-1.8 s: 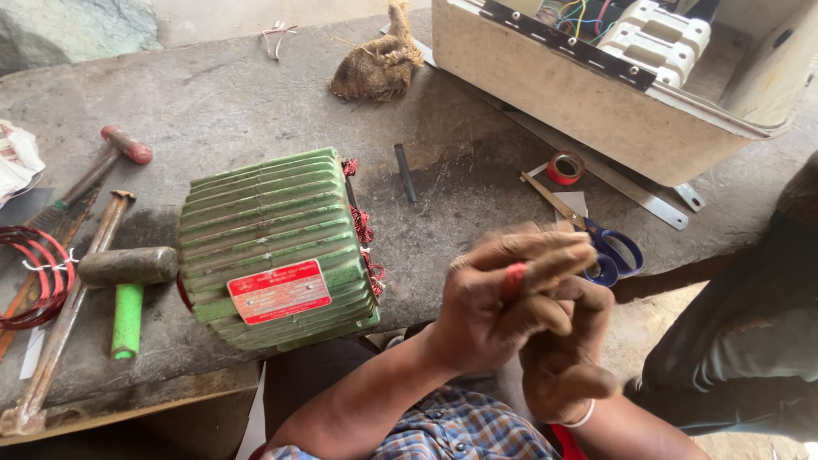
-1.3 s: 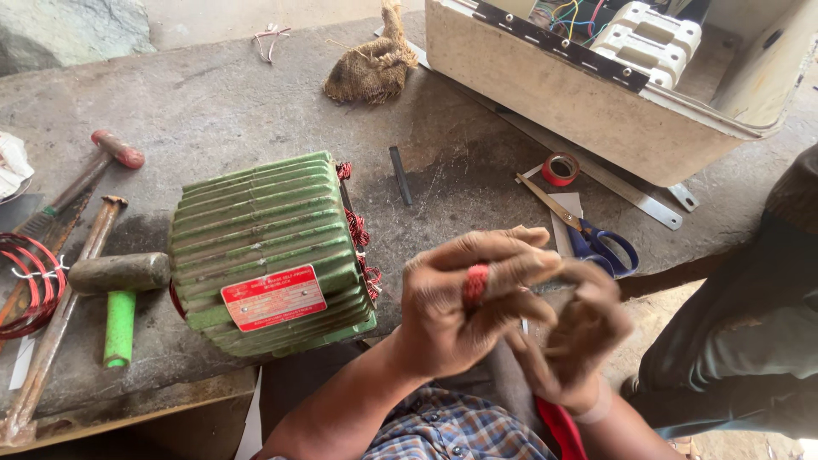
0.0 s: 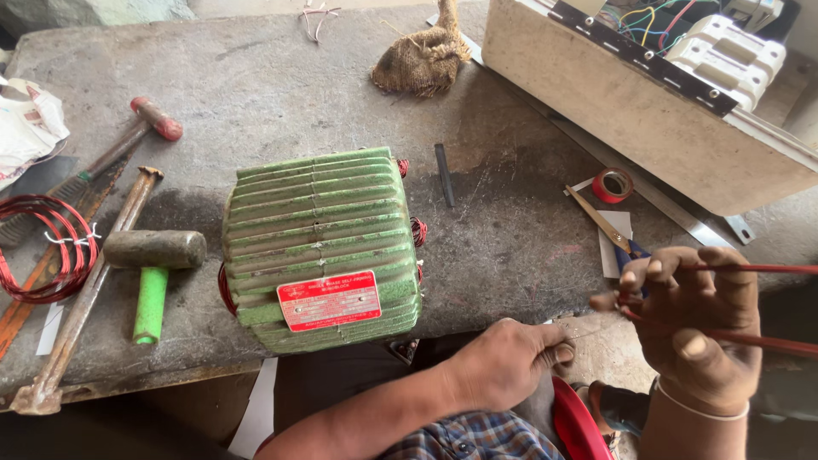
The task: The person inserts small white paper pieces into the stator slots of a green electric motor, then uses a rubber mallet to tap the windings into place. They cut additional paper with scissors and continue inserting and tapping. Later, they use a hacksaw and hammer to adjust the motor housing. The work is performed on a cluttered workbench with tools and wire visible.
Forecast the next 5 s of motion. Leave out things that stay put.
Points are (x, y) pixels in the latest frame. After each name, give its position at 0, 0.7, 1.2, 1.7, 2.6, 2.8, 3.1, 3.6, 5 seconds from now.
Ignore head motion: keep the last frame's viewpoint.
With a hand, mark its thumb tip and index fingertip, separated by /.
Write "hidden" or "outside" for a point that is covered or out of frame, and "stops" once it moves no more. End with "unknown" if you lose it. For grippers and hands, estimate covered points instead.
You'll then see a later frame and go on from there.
red copper wire coil: (729, 304) (726, 317) (686, 310) (659, 294) (644, 258) (675, 305) (645, 356) (695, 254) (519, 348)
left hand: (567, 346)/(574, 343) (561, 338)/(573, 339) (567, 305)/(562, 300) (551, 307)/(563, 285) (560, 334)/(564, 313) (554, 334)/(555, 312) (539, 310)/(544, 303) (580, 345)/(566, 293) (627, 416)/(621, 405)
right hand: (687, 340)/(703, 262) (649, 356)/(648, 280) (611, 337)/(621, 266) (607, 325)/(613, 255) (605, 311)/(601, 248) (588, 344)/(593, 271) (559, 355)/(578, 286) (592, 311)/(635, 257) (570, 381)/(558, 359)

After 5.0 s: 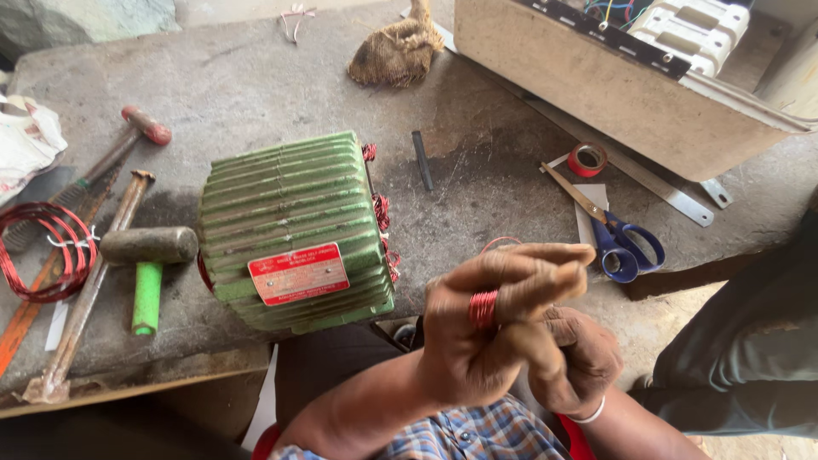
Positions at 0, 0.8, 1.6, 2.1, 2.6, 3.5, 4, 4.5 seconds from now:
green finned electric motor stator: (298, 233) (277, 273) (238, 356) (232, 371) (208, 374) (275, 358) (299, 364) (303, 313)
red copper wire coil: (483, 309) (520, 132) (446, 205) (425, 254) (403, 257) (419, 255) (425, 270) hidden
left hand: (564, 352)/(568, 348) (260, 253)/(266, 258) (258, 337)/(256, 344) (213, 308)/(211, 313) (205, 314)/(204, 319) (229, 328)/(233, 329) (217, 386)/(222, 386) (218, 384)/(221, 384)
right hand: (539, 341)/(531, 324) (581, 143)/(564, 145) (459, 244)/(435, 217) (449, 301)/(399, 282) (373, 306)/(370, 287) (403, 311)/(372, 292) (436, 328)/(402, 299) (433, 347)/(397, 327)

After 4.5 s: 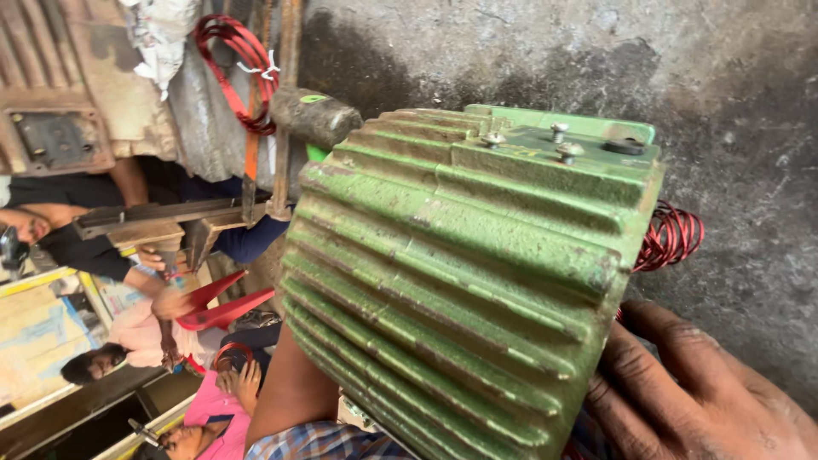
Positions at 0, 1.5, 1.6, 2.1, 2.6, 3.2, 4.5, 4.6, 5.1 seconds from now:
green finned electric motor stator: (467, 275) (423, 225) (434, 286) stops
left hand: (400, 226)/(406, 219) (418, 210)/(428, 186) (452, 253)/(471, 226) outside outside outside outside outside outside
right hand: (616, 402)/(584, 342) (714, 434)/(680, 386) outside outside outside outside outside outside outside

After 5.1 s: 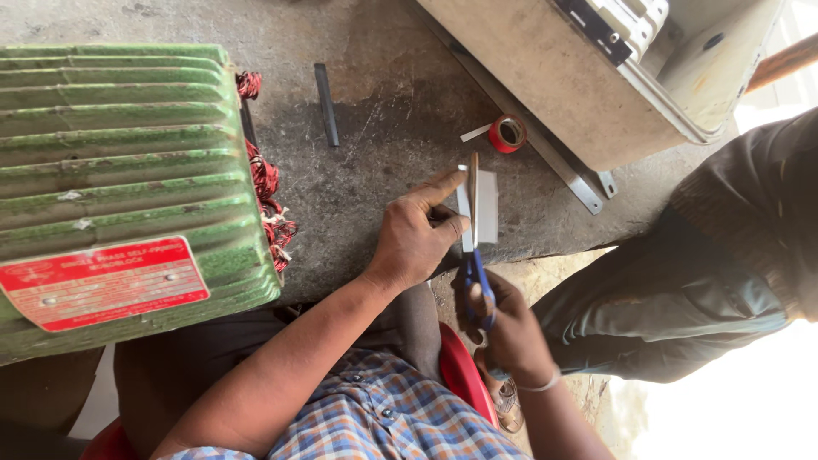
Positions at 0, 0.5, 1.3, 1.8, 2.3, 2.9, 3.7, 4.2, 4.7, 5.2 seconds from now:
green finned electric motor stator: (130, 198) (130, 198) (130, 198) (130, 198) (130, 198) (130, 198) (111, 269) (138, 316) (155, 318) (146, 309)
blue-handled scissors: (474, 249) (504, 184) stops
narrow white paper strip: (464, 208) (434, 238) (447, 267) (421, 256) (412, 260) (391, 316) hidden hidden hidden hidden
left hand: (467, 217)/(463, 171) (441, 238)/(445, 223) (444, 272)/(449, 261) (430, 263)/(429, 258) (431, 275)/(430, 266) (400, 326)/(397, 308) outside (18, 306)/(13, 309) (38, 359)/(32, 357) (43, 353)/(35, 346)
right hand: (477, 287)/(460, 281) (458, 252)/(459, 213) (441, 276)/(448, 258) (435, 270)/(440, 258) (433, 279)/(441, 265) (408, 320)/(409, 301) (293, 244)/(267, 215) (282, 287)/(256, 252) (293, 276)/(251, 253) (305, 270)/(254, 248)

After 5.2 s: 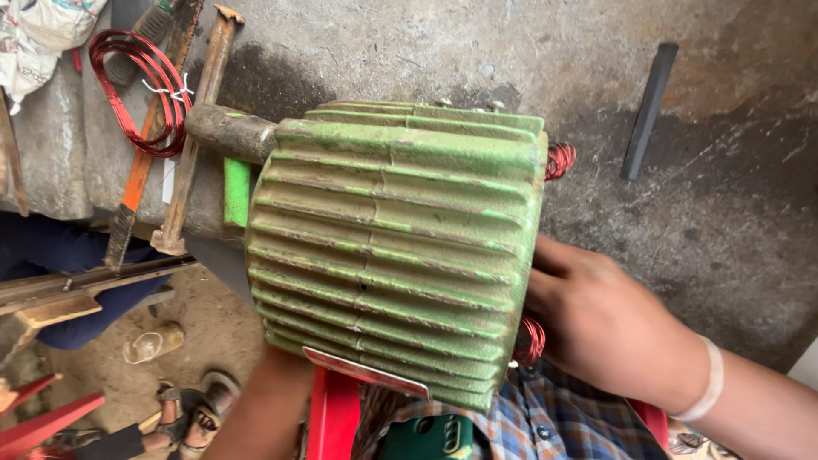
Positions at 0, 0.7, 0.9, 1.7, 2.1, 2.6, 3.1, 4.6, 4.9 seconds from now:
green finned electric motor stator: (394, 253) (384, 242) (386, 243) (405, 192) (425, 174) (406, 179) (373, 200) (356, 205) (356, 205)
left hand: (333, 250)/(330, 239) (341, 246)/(336, 229) (339, 249)/(334, 231) (323, 189)/(344, 158) (324, 196)/(338, 158) (352, 230)/(351, 177) (337, 217)/(338, 162) (319, 182)/(322, 134) (316, 179)/(318, 132)
right hand: (532, 319)/(490, 274) (517, 318)/(480, 272) (526, 326)/(477, 284) (500, 255)/(508, 209) (552, 255)/(570, 235) (532, 245)/(552, 237) (488, 240)/(502, 217) (478, 235)/(482, 209) (482, 238)/(484, 215)

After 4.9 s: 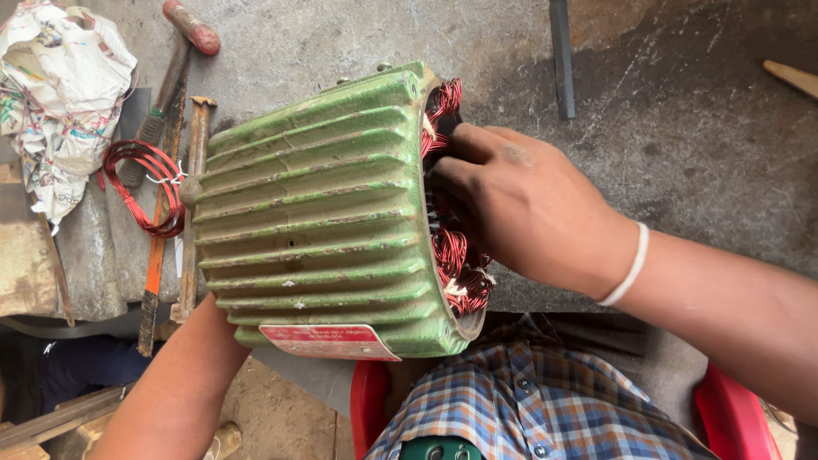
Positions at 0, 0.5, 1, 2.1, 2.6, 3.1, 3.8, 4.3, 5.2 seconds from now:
green finned electric motor stator: (330, 217) (323, 225) (326, 227) (329, 260) (368, 207) (336, 221) stops
blue-handled scissors: (795, 79) (795, 79) (795, 79) (795, 79) (795, 79) outside outside (750, 356) (778, 335)
white insulation paper sheet: outside outside outside outside outside outside (794, 256) outside outside
left hand: (298, 212)/(294, 173) (284, 209)/(282, 172) (287, 200)/(285, 166) (269, 223)/(270, 189) (316, 190)/(313, 151) outside (716, 284)/(744, 267) (782, 261)/(811, 207) (811, 263)/outside
right hand: (446, 206)/(439, 182) (445, 211)/(435, 184) (449, 214)/(440, 177) (445, 188)/(449, 81) (479, 176)/(455, 67) outside outside (749, 459)/(695, 362) (766, 419)/(714, 345)

